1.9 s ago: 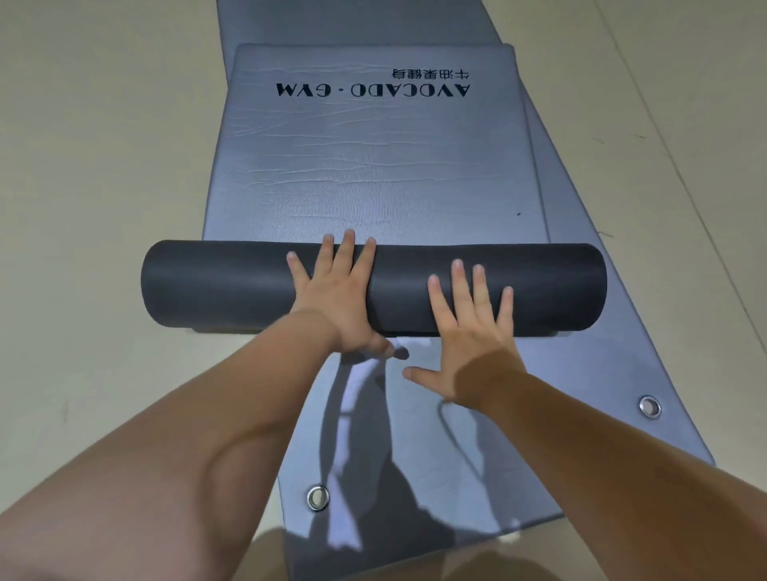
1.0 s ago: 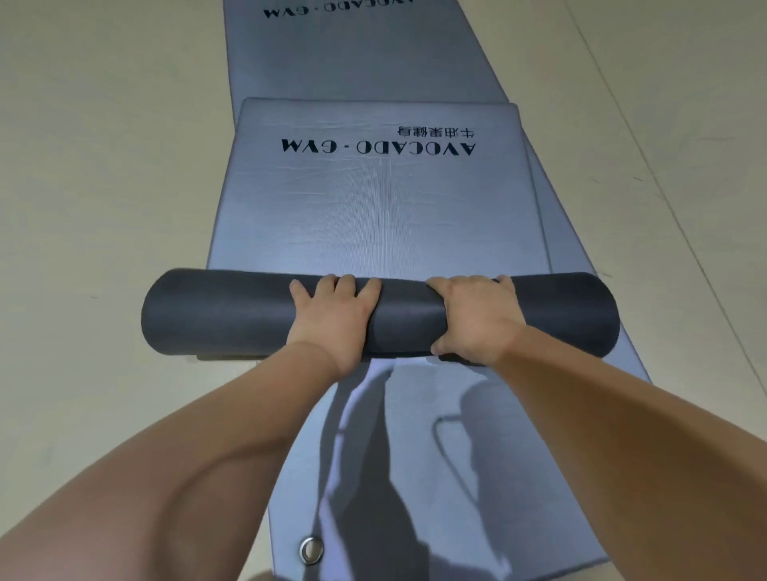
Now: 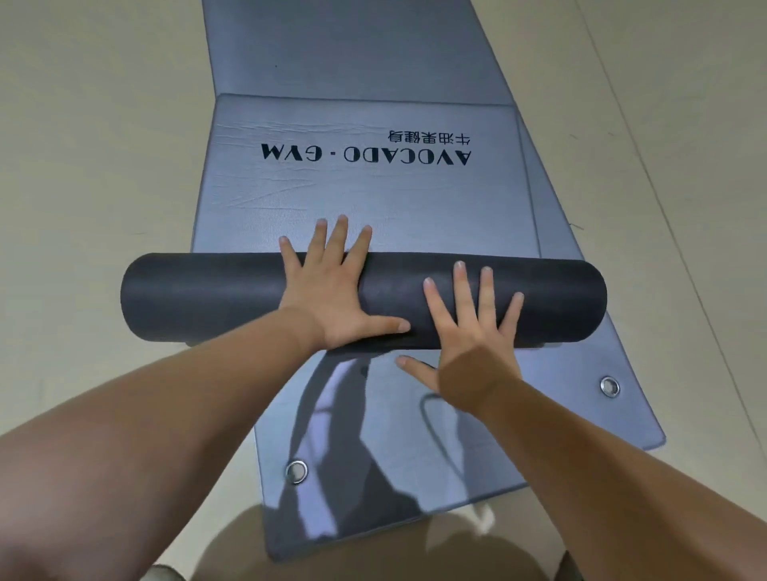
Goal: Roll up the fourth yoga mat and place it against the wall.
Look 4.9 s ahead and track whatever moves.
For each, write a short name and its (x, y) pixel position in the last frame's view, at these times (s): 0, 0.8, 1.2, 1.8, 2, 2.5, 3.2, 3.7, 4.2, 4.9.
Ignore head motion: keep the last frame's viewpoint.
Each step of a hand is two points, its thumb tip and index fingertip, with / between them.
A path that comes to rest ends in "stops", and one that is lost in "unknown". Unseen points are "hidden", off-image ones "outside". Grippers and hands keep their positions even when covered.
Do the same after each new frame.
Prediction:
blue-grey yoga mat with black underside: (374, 273) (367, 206) (369, 192) (372, 317) (373, 305) (372, 264) (380, 209) (382, 207) (365, 319) (365, 298)
left hand: (409, 321)/(364, 226) (369, 288)/(348, 184) (329, 229)/(351, 163) (337, 362)/(351, 297) (329, 349)/(360, 275) (359, 337)/(353, 242) (373, 265)/(380, 161) (363, 248)/(381, 179) (311, 330)/(369, 279) (362, 304)/(333, 313)
right hand: (398, 356)/(429, 282) (395, 283)/(419, 178) (411, 244)/(410, 157) (412, 377)/(418, 295) (396, 369)/(413, 267) (379, 272)/(419, 204) (399, 259)/(411, 150) (416, 248)/(407, 169) (370, 354)/(387, 273) (373, 327)/(386, 259)

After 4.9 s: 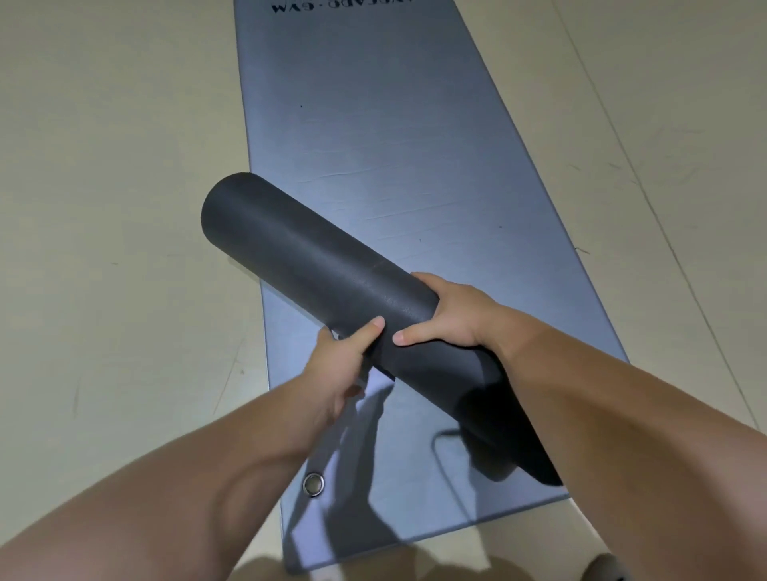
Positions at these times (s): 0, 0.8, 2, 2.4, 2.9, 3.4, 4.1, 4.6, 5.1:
blue-grey yoga mat with black underside: (383, 314) (417, 229) hidden hidden hidden hidden outside outside outside
left hand: (381, 318)/(353, 328) (393, 209)/(390, 226) unknown
right hand: (392, 340)/(403, 278) (425, 246)/(432, 202) unknown

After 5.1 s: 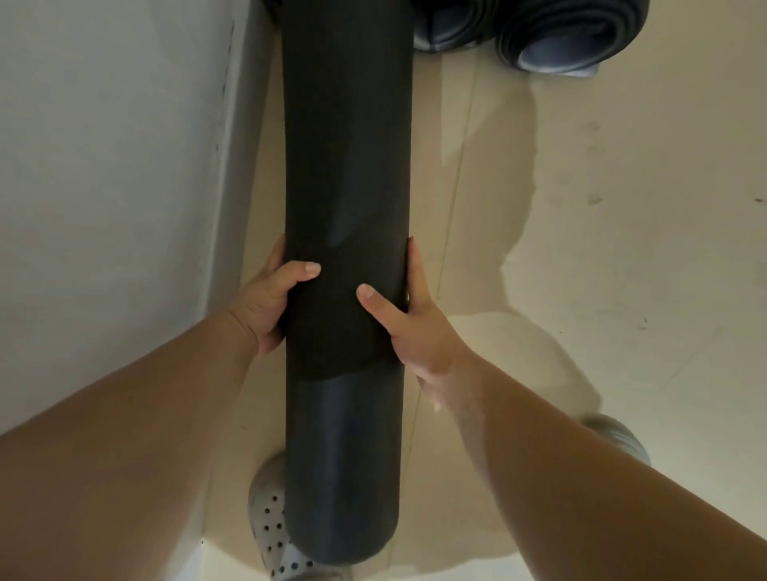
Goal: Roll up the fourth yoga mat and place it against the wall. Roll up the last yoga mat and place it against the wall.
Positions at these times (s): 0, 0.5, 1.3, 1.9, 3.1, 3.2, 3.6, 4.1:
blue-grey yoga mat with black underside: (346, 258) (295, 247) (266, 217) hidden hidden hidden hidden hidden
left hand: (330, 271)/(321, 229) (355, 398)/(278, 314) (308, 366)/(229, 270) unknown
right hand: (358, 286)/(408, 238) (294, 319)/(348, 237) (285, 299)/(339, 220) unknown

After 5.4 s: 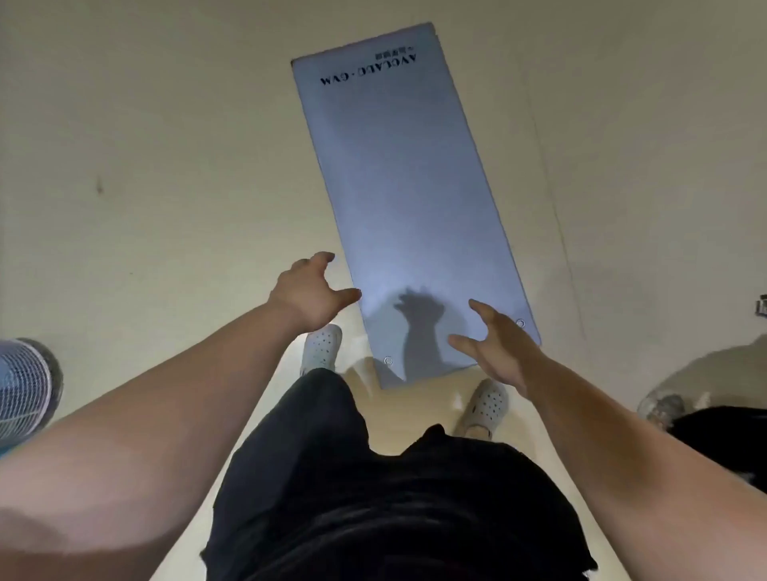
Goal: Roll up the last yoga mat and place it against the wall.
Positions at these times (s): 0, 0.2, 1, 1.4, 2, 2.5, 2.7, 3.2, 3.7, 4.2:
blue-grey yoga mat with black underside: (410, 192) (410, 192) (410, 192) (410, 192) (427, 259) (408, 256) (401, 256) (400, 249) (382, 243) (377, 236)
left hand: (357, 290)/(329, 254) (390, 343)/(361, 312) (382, 362)/(369, 349) (399, 383)/(399, 356) (394, 390)/(397, 375) (354, 365)/(355, 356) (340, 364)/(335, 357) (355, 355)/(360, 348) (342, 360)/(347, 356) (340, 337)/(341, 342)
right hand: (449, 334)/(470, 296) (466, 351)/(480, 314) (399, 359)/(405, 338) (404, 355)/(408, 328) (411, 365)/(414, 328) (388, 373)/(391, 335) (405, 363)/(395, 336) (422, 357)/(411, 335) (405, 355)/(393, 347) (392, 340)/(407, 324)

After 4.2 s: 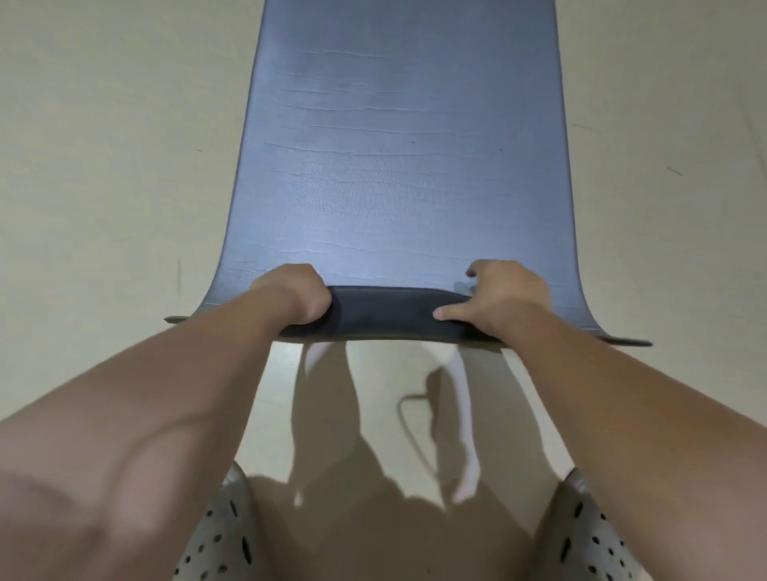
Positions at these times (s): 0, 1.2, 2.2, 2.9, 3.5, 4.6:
blue-grey yoga mat with black underside: (405, 150) (402, 178) (400, 181) (400, 180) (404, 171) (401, 171)
left hand: (308, 290)/(307, 303) (345, 319)/(358, 303) (369, 280)/(357, 271) (377, 304)/(379, 291) (387, 299)/(396, 293) (395, 299)/(393, 230)
right hand: (436, 314)/(470, 283) (454, 328)/(426, 285) (454, 320)/(443, 291) (440, 314)/(432, 268) (437, 315)/(432, 299) (415, 309)/(434, 228)

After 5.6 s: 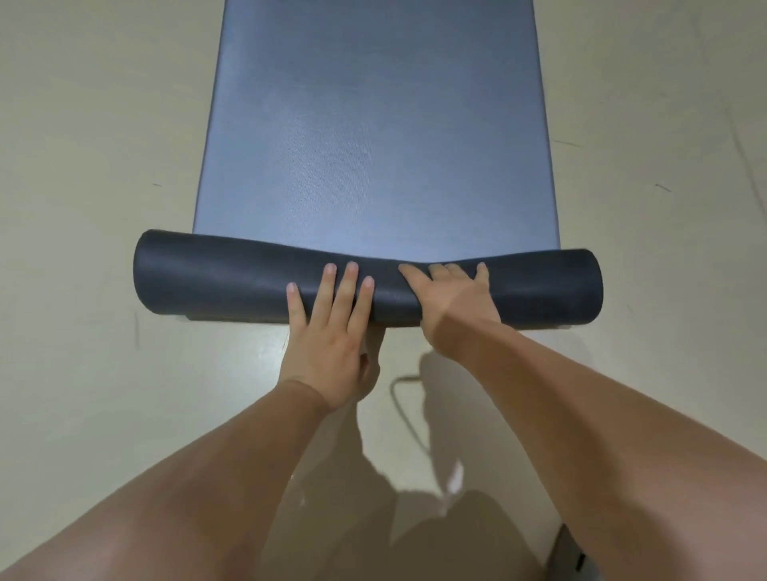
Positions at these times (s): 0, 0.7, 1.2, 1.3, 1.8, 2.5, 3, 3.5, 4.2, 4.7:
blue-grey yoga mat with black underside: (375, 192) (379, 194) (382, 155) (382, 150) (382, 160) (376, 238) (381, 208) (378, 187) (378, 168) (371, 272)
left hand: (363, 351)/(358, 276) (393, 340)/(368, 232) (383, 298)/(366, 202) (381, 283)/(369, 183) (370, 262)/(371, 210) (355, 365)/(367, 314) (367, 307)/(353, 258) (395, 282)/(362, 178) (348, 237)/(351, 169) (349, 349)/(331, 296)
right hand: (428, 317)/(405, 258) (392, 365)/(419, 277) (389, 291)/(415, 188) (404, 293)/(410, 194) (427, 262)/(403, 193) (378, 398)/(411, 317) (378, 279)/(403, 224) (394, 309)/(431, 245) (422, 237)/(412, 165) (407, 348)/(401, 276)

